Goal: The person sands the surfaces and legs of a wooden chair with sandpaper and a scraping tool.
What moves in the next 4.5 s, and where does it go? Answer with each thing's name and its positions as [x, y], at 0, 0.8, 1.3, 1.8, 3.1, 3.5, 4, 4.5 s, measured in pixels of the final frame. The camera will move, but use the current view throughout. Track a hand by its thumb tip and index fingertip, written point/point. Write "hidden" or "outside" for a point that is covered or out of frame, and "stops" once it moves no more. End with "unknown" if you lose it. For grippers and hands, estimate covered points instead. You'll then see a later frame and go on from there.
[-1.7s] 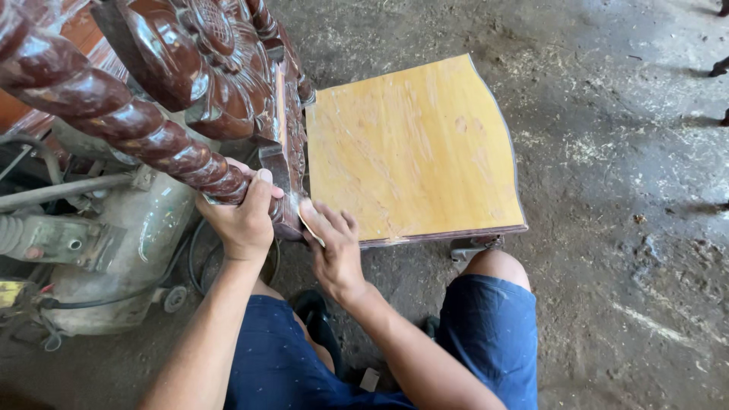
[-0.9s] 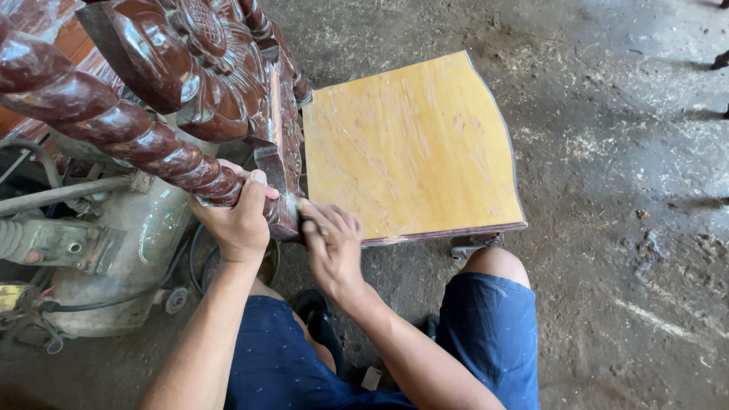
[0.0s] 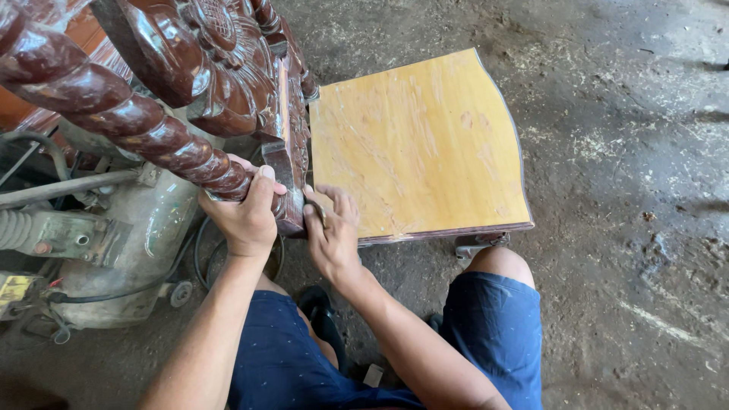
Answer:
carved wooden chair with yellow seat: [358, 155] [322, 184] [322, 184] [322, 184] [357, 193] [362, 206] [379, 244] [384, 246]
folded dark sandpaper with yellow backing: [314, 210] [319, 200] [233, 176] [370, 283] [391, 265] [406, 262] [424, 285] [418, 244]
folded gray sandpaper pad: hidden hidden [209, 273] [174, 275] [230, 207] [228, 175] [227, 134] [225, 140]
left hand: [265, 168]/[254, 171] [201, 257]/[158, 245] [199, 287]/[204, 272] [195, 271]/[185, 268] [284, 194]/[273, 190] [303, 161]/[294, 162] [270, 134]/[247, 127] [272, 136]/[243, 129]
right hand: [309, 211]/[307, 191] [318, 206]/[308, 181] [229, 194]/[213, 152] [358, 282]/[360, 272] [400, 251]/[384, 250] [406, 251]/[402, 249] [418, 281]/[417, 274] [413, 235]/[414, 236]

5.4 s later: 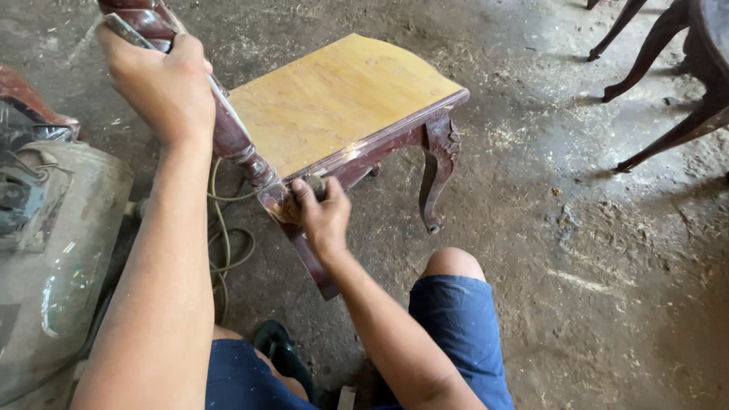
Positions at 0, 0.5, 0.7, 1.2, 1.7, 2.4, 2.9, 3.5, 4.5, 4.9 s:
folded dark sandpaper with yellow backing: [311, 190] [311, 188] [330, 180] [336, 175] [334, 178] [307, 192] [309, 189] [325, 184] [362, 157] [357, 161]
folded gray sandpaper pad: [131, 33] [134, 28] [132, 28] [129, 30] [128, 32] [132, 35] [134, 32] [131, 40] [136, 48] [134, 49]
left hand: [181, 32]/[149, 22] [178, 37]/[148, 24] [177, 34]/[149, 27] [176, 34]/[148, 27] [178, 35]/[147, 29] [182, 40]/[150, 29] [184, 43]/[151, 26] [183, 45]/[152, 31] [186, 50]/[153, 30] [188, 50]/[149, 24]
right hand: [302, 177]/[314, 187] [314, 174]/[317, 185] [316, 173]/[321, 186] [314, 172]/[322, 185] [304, 176]/[311, 183] [305, 175]/[313, 191] [308, 175]/[317, 190] [309, 175]/[323, 185] [352, 148]/[357, 159] [341, 160]/[347, 164]

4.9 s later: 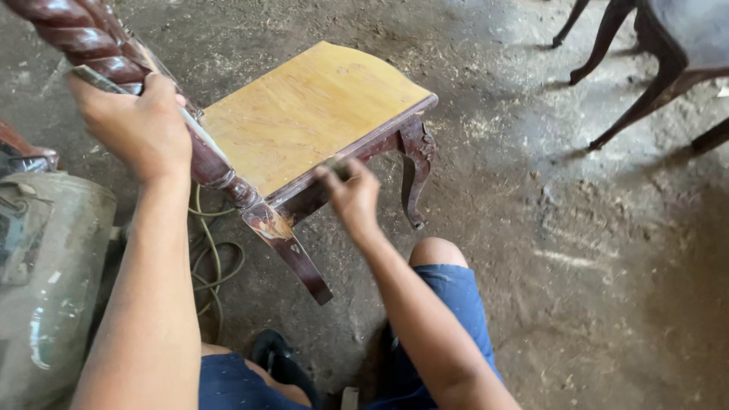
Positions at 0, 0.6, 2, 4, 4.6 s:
carved wooden chair with yellow seat: [281, 129] [309, 131] [306, 132] hidden [305, 137]
folded dark sandpaper with yellow backing: [337, 170] [375, 163] [393, 153] [360, 173] [375, 169]
left hand: [154, 77]/[112, 55] [146, 92]/[148, 81] [143, 77]/[151, 75] unknown
right hand: [322, 170]/[328, 174] [367, 154]/[368, 165] [381, 155]/[377, 142] [355, 193]/[359, 163] [367, 184]/[358, 163]

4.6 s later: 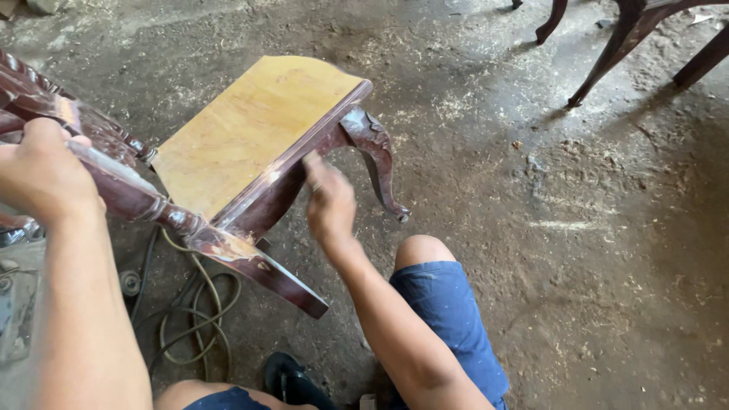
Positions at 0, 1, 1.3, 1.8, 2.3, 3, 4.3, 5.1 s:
carved wooden chair with yellow seat: [237, 151] [222, 148] [225, 139] [232, 140] [234, 142] [223, 137] [227, 139] [233, 143]
folded dark sandpaper with yellow backing: [312, 169] [319, 155] [325, 139] [315, 149] [335, 135] [328, 144] [315, 168] [318, 163]
folded gray sandpaper pad: [11, 137] [4, 128] outside [2, 128] [5, 128] [1, 122] [9, 128] [10, 131]
left hand: [47, 121]/[50, 122] [57, 106]/[13, 105] [52, 106]/[16, 101] [63, 120]/[32, 108] [58, 108]/[21, 104] [58, 103]/[19, 99] [63, 102]/[24, 102] [67, 109]/[28, 109]
right hand: [307, 185]/[294, 166] [310, 160]/[323, 139] [314, 151]/[322, 133] [318, 153]/[325, 129] [325, 149]/[336, 129] [320, 161]/[329, 137] [312, 169]/[320, 150] [325, 171]/[326, 141]

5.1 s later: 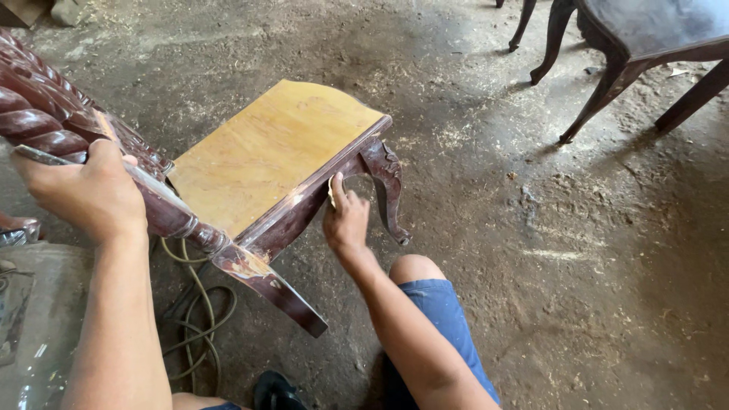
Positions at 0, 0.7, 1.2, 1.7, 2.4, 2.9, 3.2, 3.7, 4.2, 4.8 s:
carved wooden chair with yellow seat: [256, 172] [259, 167] [254, 172] [254, 169] [256, 172] [269, 173] [265, 173] [223, 175] [218, 171] [226, 172]
folded dark sandpaper with yellow backing: [333, 190] [284, 238] [263, 252] [298, 210] [309, 238] [336, 198] [264, 267] [287, 248] [266, 251] [264, 247]
folded gray sandpaper pad: [42, 156] [45, 150] [45, 150] [34, 151] [12, 157] outside [54, 162] [61, 160] stops
left hand: [99, 136]/[62, 135] [100, 126]/[54, 122] [97, 125]/[55, 124] [94, 126]/[49, 120] [69, 136]/[69, 135] [78, 146]/[43, 140] [106, 149]/[63, 135] [100, 142]/[51, 145] [98, 140]/[38, 142] [99, 140]/[49, 142]
right hand: [339, 199]/[342, 169] [299, 237]/[288, 212] [271, 259]/[257, 237] [301, 227]/[289, 212] [318, 255]/[308, 221] [321, 208]/[321, 192] [278, 272]/[259, 246] [275, 249]/[290, 247] [258, 249]/[272, 251] [254, 248]/[269, 250]

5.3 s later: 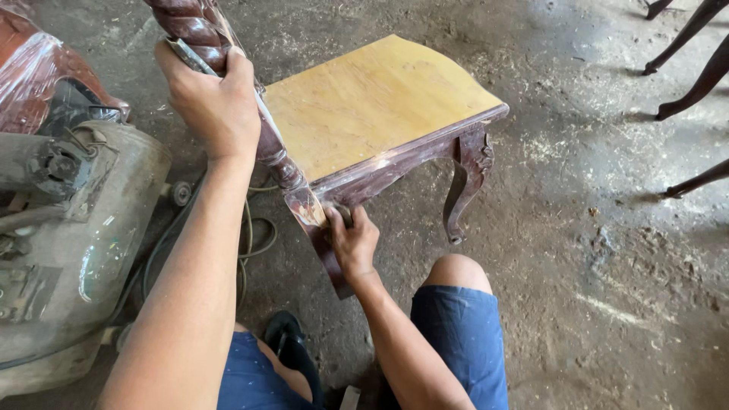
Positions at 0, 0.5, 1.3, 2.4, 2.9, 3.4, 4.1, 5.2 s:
folded gray sandpaper pad: [193, 58] [200, 73] [206, 68] [201, 58] [197, 59] [192, 59] [193, 57] [200, 54]
left hand: [230, 50]/[190, 38] [245, 71]/[189, 58] [246, 65]/[193, 49] [243, 58]/[191, 43] [238, 65]/[187, 40] [231, 63]/[179, 36] [237, 62]/[182, 43] [239, 56]/[188, 38]

